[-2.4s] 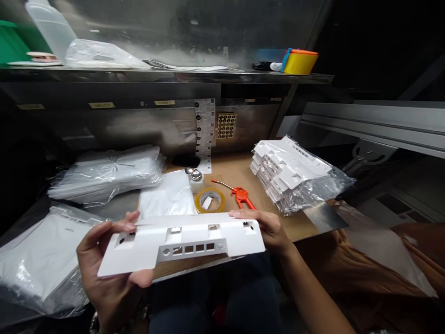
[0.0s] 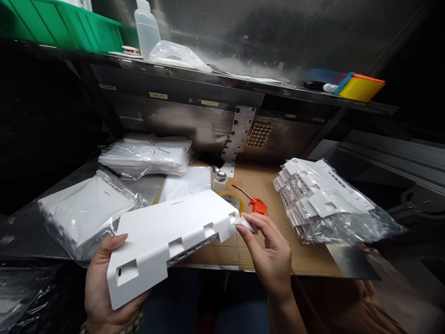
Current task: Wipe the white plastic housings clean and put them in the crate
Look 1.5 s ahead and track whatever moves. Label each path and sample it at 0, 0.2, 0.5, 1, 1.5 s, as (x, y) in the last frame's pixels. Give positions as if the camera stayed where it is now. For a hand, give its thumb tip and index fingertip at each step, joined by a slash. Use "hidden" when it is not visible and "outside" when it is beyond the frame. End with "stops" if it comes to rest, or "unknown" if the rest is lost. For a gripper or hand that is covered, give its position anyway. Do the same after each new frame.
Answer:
white plastic housing: hidden hidden (169, 242) (159, 245) (166, 245)
small white wipe: (245, 223) (241, 226) (248, 225) (227, 230) (217, 235)
right hand: (241, 229)/(242, 217) (238, 228)/(239, 221) (245, 230)/(246, 221) (231, 239)/(227, 225) (224, 244)/(209, 238)

